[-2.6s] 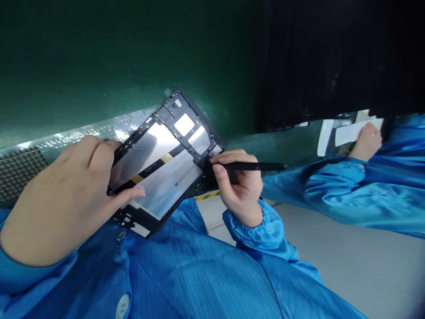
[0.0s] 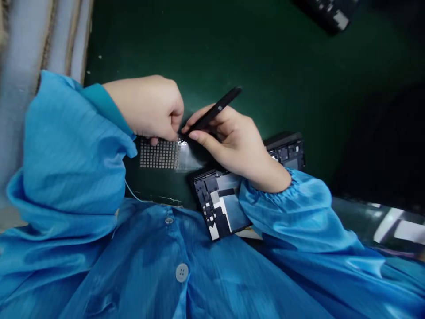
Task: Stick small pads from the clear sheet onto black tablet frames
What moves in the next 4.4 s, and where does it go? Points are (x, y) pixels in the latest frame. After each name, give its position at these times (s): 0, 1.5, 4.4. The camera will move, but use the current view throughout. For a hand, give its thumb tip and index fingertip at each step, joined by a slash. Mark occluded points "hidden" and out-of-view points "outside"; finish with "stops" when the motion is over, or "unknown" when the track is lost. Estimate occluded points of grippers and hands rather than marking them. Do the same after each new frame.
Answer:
black tweezers: (212, 113) (211, 115) (271, 145)
left hand: (171, 138)/(167, 138) (170, 139)/(159, 139) (174, 136)/(155, 129)
right hand: (186, 136)/(185, 127) (181, 138)/(183, 130) (221, 157)/(223, 148)

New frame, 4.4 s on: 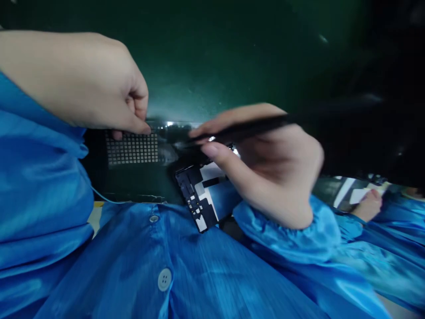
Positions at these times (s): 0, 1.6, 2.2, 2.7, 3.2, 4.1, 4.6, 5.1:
black tweezers: (256, 128) (208, 108) (198, 95) (325, 135) (254, 107) (351, 153) (334, 192) (290, 223)
black tablet frame: (222, 184) (222, 184) (222, 184) (222, 184) (222, 184) (222, 184) (264, 184) (297, 184)
right hand: (198, 147)/(199, 136) (175, 139)/(174, 131) (164, 124)/(170, 119) (284, 129)/(287, 129) (213, 129)/(213, 123) (317, 152)/(310, 155) (300, 185)/(304, 183) (278, 217)/(276, 220)

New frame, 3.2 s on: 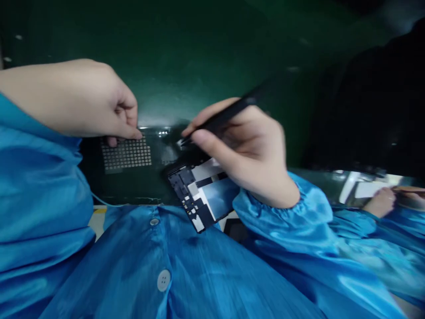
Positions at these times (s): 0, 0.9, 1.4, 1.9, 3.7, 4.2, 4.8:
black tweezers: (226, 113) (327, 149) (324, 187) (284, 220) (417, 259) (169, 126) (213, 111)
black tablet frame: (216, 182) (216, 182) (233, 179) (252, 177) hidden hidden hidden
black tablet frame: hidden hidden hidden hidden (258, 169) (225, 177) (225, 177)
black foam mat: hidden hidden hidden hidden (216, 157) (195, 164) (195, 164)
right hand: (193, 135)/(193, 130) (296, 150)/(291, 152) (291, 182)/(294, 180) (272, 215)/(270, 218) outside/(371, 242) (148, 146)/(144, 137) (183, 133)/(182, 131)

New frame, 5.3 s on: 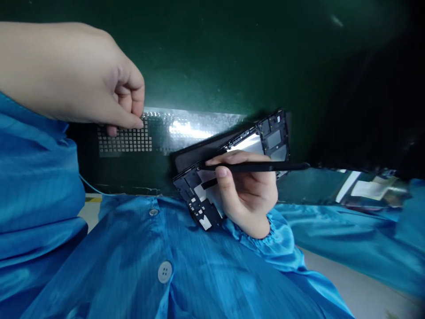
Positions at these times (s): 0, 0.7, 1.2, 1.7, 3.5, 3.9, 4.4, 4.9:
black tweezers: (256, 167) (181, 100) (272, 161) (234, 132) (195, 104) (173, 113) (333, 123) (331, 98)
right hand: (215, 171)/(223, 160) (151, 131)/(150, 122) (234, 164)/(240, 152) (191, 153)/(191, 140) (166, 140)/(165, 129) (147, 140)/(148, 133) (287, 120)/(287, 121) (226, 130)/(230, 120)

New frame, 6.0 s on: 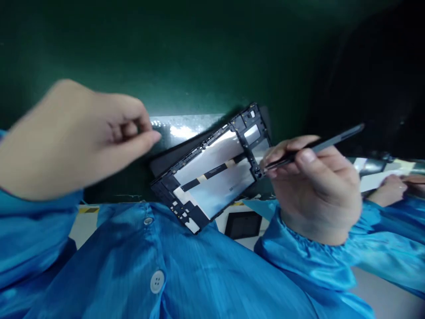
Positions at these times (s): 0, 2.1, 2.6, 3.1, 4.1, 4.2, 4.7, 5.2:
black tweezers: (315, 148) hidden (365, 145) (315, 171) (248, 208) (241, 206) (233, 215) (230, 211)
black tablet frame: (211, 170) (211, 170) (244, 56) (189, 56) (215, 160) (216, 167) stops
black foam mat: (186, 152) (156, 171) (150, 68) (93, 62) (186, 123) stops
left hand: (169, 141)/(154, 143) (162, 139)/(164, 136) (126, 60)/(124, 50) unknown
right hand: (290, 149)/(286, 145) (254, 215)/(251, 223) (303, 104)/(298, 101) unknown

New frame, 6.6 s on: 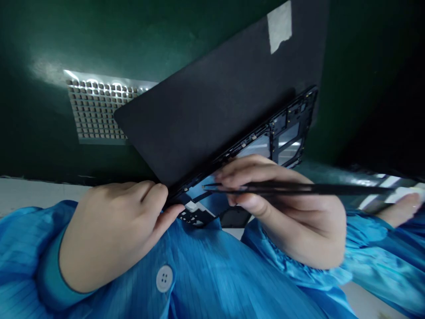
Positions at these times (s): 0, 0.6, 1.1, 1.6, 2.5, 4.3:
black tweezers: (296, 189) (289, 172) (282, 185) (358, 263) (297, 121) (229, 171)
black tablet frame: (246, 155) (246, 155) (246, 157) (243, 167) (225, 156) (219, 112)
black foam mat: (226, 97) (226, 97) (226, 97) (226, 97) (226, 97) (268, 121)
left hand: (177, 205)/(151, 214) (177, 205)/(151, 214) (179, 205)/(151, 213) (179, 206)/(151, 211) (156, 147)/(133, 155) (120, 100)/(106, 77)
right hand: (230, 200)/(224, 186) (214, 183)/(227, 168) (216, 189)/(229, 180) (264, 196)/(268, 198) (231, 131)/(250, 107) (214, 166)/(204, 172)

